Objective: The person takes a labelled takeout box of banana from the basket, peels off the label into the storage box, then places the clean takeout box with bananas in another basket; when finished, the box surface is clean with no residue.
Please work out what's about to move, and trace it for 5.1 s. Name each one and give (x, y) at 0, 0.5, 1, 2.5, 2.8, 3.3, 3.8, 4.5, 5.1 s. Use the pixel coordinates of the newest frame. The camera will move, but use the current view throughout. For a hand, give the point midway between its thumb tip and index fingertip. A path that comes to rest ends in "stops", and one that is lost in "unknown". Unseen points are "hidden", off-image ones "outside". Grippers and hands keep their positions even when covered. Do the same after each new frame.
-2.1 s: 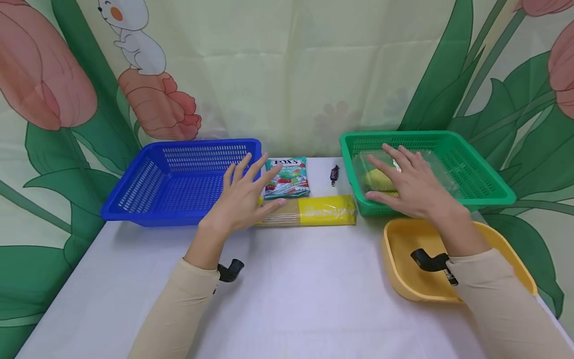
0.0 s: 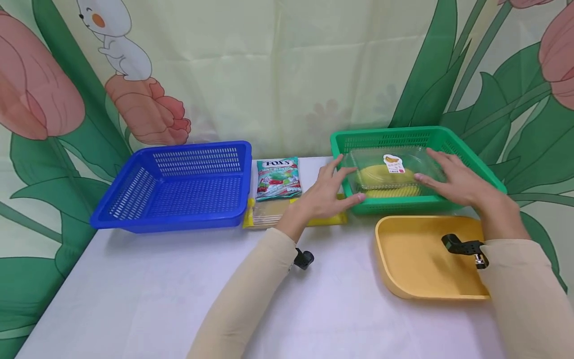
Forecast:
clear plastic takeout box of bananas: (395, 172) (395, 172) (395, 172) (410, 159) (407, 144) (385, 158) (355, 168) (307, 190) (298, 216)
white label sticker with banana picture: (394, 164) (394, 164) (394, 162) (406, 146) (402, 130) (378, 142) (352, 148) (308, 171) (298, 199)
left hand: (364, 182) (360, 187) (359, 190) (355, 189) (344, 181) (323, 161) (308, 165) (267, 194) (260, 229)
right hand: (428, 162) (429, 166) (439, 160) (465, 137) (467, 127) (441, 135) (416, 143) (363, 177) (347, 216)

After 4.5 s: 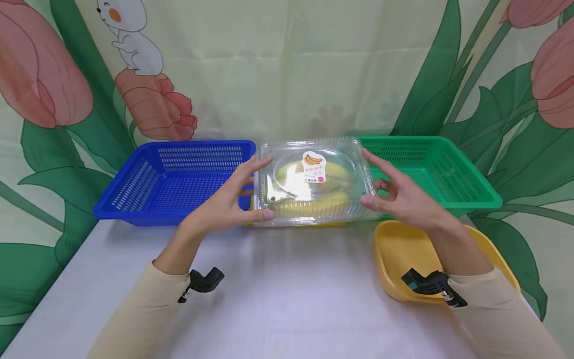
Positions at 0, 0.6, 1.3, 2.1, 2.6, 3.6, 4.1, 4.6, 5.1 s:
clear plastic takeout box of bananas: (314, 182) (304, 207) (297, 237) (299, 254) (295, 256) stops
white label sticker with banana picture: (314, 167) (304, 193) (297, 223) (297, 241) stops
left hand: (275, 186) (266, 219) (261, 249) (260, 268) (255, 267) (265, 260) (268, 258) stops
right hand: (366, 175) (350, 211) (344, 237) (344, 254) (340, 257) (330, 250) (329, 250) (328, 249) (316, 240)

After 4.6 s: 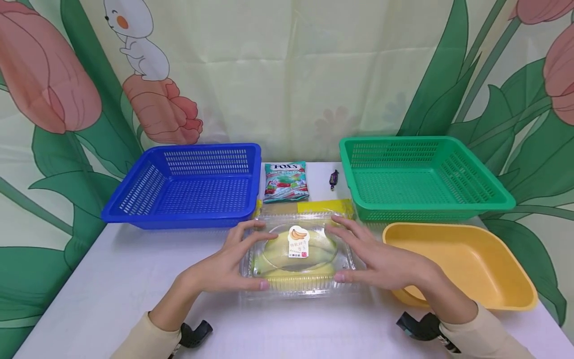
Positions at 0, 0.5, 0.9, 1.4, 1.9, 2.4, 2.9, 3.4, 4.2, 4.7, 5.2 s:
white label sticker with banana picture: (298, 241) (298, 241) (298, 241) (298, 241) (298, 241) (297, 242) (298, 241) (298, 240) (297, 235) (296, 234) (303, 224)
right hand: (334, 252) (323, 243) (311, 250) (306, 257) (306, 261) (305, 252) (307, 256) (304, 253) (305, 243) (307, 239) (311, 229)

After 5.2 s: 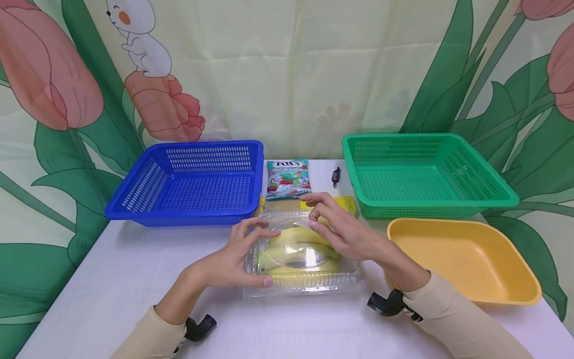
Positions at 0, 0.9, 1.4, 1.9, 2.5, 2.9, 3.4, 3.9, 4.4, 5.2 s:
white label sticker with banana picture: (307, 221) (337, 199) (370, 208) (398, 217) (421, 231) (433, 235) (444, 250) (442, 249) (434, 252) (434, 254)
right hand: (315, 226) (344, 203) (378, 211) (408, 222) (430, 236) (441, 241) (448, 253) (446, 253) (439, 259) (436, 259)

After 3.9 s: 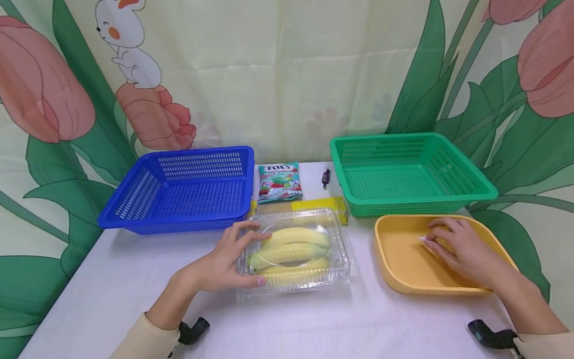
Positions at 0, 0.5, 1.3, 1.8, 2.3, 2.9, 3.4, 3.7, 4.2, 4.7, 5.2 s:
right hand: (431, 247) (425, 253) (422, 253) (419, 254) (418, 256) (419, 252) (416, 239) (403, 235) (373, 225) (344, 228) (331, 233)

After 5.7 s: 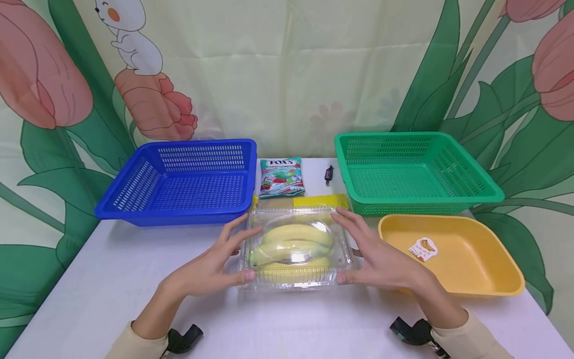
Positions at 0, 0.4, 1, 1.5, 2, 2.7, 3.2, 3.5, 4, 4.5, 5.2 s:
clear plastic takeout box of bananas: (296, 248) (295, 248) (297, 253) (292, 242) (272, 221) (234, 187) (213, 172) (208, 165) (198, 167) (198, 173) (196, 179)
left hand: (260, 251) (260, 253) (258, 264) (250, 261) (232, 243) (195, 201) (184, 184) (179, 177) (172, 180) (172, 179) (170, 184)
right hand: (338, 246) (337, 249) (343, 252) (338, 243) (317, 227) (279, 195) (252, 178) (247, 168) (237, 167) (234, 167) (231, 175)

